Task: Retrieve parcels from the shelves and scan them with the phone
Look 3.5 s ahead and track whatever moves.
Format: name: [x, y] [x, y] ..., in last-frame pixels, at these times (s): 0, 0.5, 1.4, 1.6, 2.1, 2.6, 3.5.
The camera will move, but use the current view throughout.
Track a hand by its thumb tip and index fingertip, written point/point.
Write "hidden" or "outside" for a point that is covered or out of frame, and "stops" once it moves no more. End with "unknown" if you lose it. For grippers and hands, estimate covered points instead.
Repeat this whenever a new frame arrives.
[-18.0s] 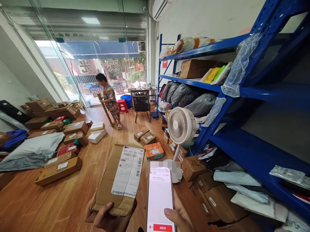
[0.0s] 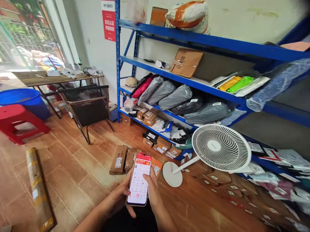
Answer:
smartphone: [139, 180] [144, 173] [152, 165] [152, 165] [154, 165] [154, 167] [153, 169]
left hand: [128, 193]/[134, 166] [134, 180]/[142, 159] [144, 172]/[148, 153] [143, 170]/[147, 154] [146, 170]/[147, 154] [150, 170]/[145, 154] [146, 175]/[146, 155]
right hand: [143, 175]/[141, 166] [150, 167]/[147, 165] [157, 159]/[153, 156] [159, 165]/[153, 158] [161, 169]/[156, 161] [159, 175]/[156, 161] [160, 178]/[154, 162]

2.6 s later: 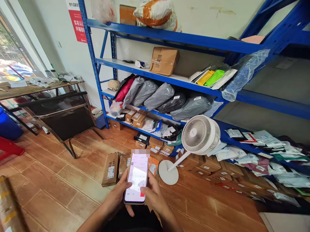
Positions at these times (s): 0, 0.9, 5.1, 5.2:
smartphone: [137, 178] [136, 181] hidden [128, 90]
red plastic mailer bag: [124, 90] [124, 90] [129, 84] [130, 86]
left hand: [132, 183]/[129, 163] [127, 190]/[130, 165] [124, 89]/[127, 87] [125, 89]/[128, 89]

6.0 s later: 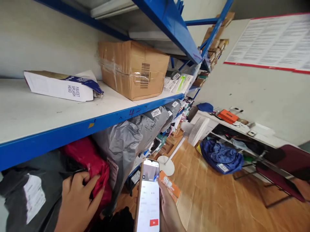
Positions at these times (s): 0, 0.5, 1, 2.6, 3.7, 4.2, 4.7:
smartphone: [149, 197] outside outside outside hidden outside outside
red plastic mailer bag: [91, 168] [60, 190] [52, 181] [50, 200] [57, 203] stops
black plastic mailer bag with white label: [36, 197] [36, 197] [36, 197] [36, 197] outside outside outside
left hand: [99, 186]/[98, 178] [66, 202]/[64, 204] [54, 214]/[63, 209] [56, 209]/[51, 214] outside unknown
right hand: [156, 175]/[143, 181] outside outside/[86, 208] outside unknown

